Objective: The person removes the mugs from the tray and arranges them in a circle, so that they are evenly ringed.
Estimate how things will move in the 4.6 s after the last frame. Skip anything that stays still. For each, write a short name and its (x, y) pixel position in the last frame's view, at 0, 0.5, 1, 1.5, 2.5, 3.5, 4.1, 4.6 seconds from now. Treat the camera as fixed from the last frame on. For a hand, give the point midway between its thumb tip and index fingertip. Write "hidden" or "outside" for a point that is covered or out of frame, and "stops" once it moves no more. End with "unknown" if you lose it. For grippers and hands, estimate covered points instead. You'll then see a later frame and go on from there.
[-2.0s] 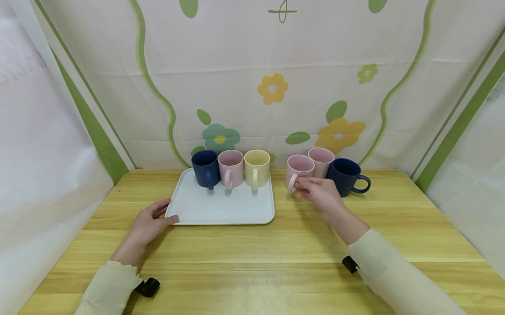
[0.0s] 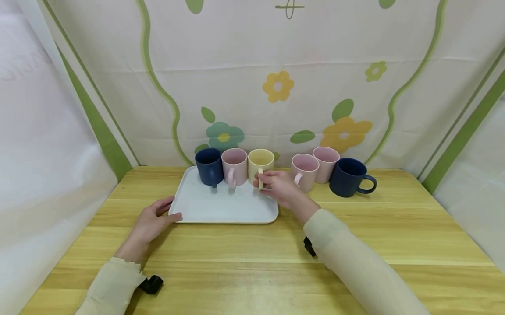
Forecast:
pale yellow mug: (261, 165) (260, 167) (264, 162) (274, 164) (330, 181) (356, 195) stops
right hand: (257, 176) (260, 174) (266, 173) (280, 184) (346, 202) (374, 214) (379, 216) (379, 215)

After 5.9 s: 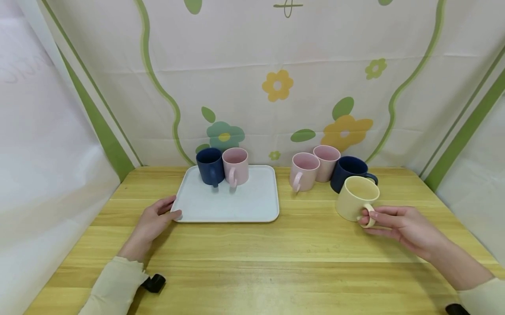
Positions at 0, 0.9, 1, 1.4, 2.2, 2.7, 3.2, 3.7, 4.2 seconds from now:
pale yellow mug: (357, 198) (356, 196) (356, 196) (355, 196) (347, 195) stops
right hand: (370, 218) (365, 214) (364, 214) (363, 213) (374, 195) (335, 181) (289, 175) (262, 174) (244, 174)

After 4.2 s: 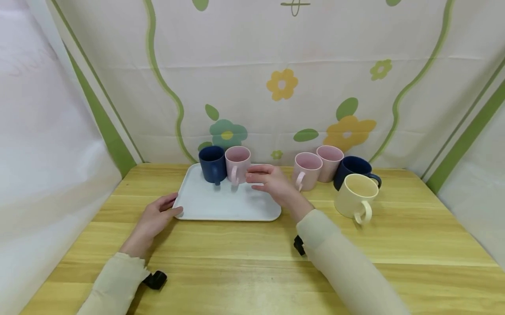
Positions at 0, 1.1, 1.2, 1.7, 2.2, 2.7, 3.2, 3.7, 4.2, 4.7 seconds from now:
pink mug: (238, 164) (238, 166) (237, 168) (236, 174) (234, 174) (253, 163) (279, 166) (305, 170) (319, 179) (318, 185)
right hand: (247, 173) (236, 176) (237, 176) (238, 182) (240, 187) (254, 180) (283, 184) (309, 189) (320, 197) (321, 200)

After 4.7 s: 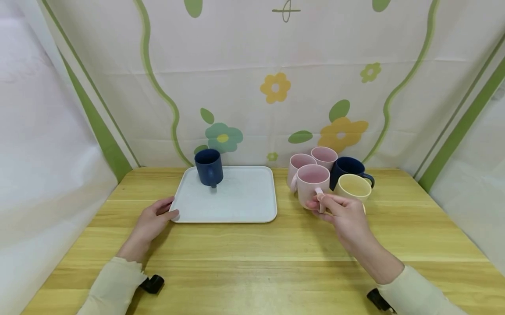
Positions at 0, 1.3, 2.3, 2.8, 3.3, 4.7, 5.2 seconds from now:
right hand: (315, 200) (312, 201) (296, 206) (294, 203) (299, 204) (234, 176) (227, 172)

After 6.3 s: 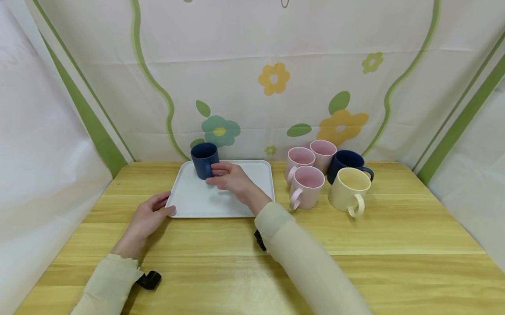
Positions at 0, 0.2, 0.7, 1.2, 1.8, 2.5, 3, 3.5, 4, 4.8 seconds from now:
navy blue mug: (205, 160) (205, 160) (204, 166) (205, 169) (206, 174) (214, 172) (227, 165) (240, 169) (258, 170) (267, 171)
right hand: (206, 173) (206, 174) (204, 180) (204, 184) (208, 186) (219, 184) (232, 182) (249, 190) (265, 191) (277, 194)

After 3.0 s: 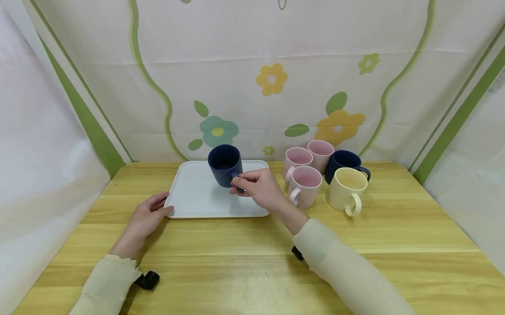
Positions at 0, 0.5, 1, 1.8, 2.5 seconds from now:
navy blue mug: (225, 165) (238, 169) (256, 170) (265, 171) (284, 175)
right hand: (230, 182) (247, 190) (263, 191) (274, 194) (302, 202)

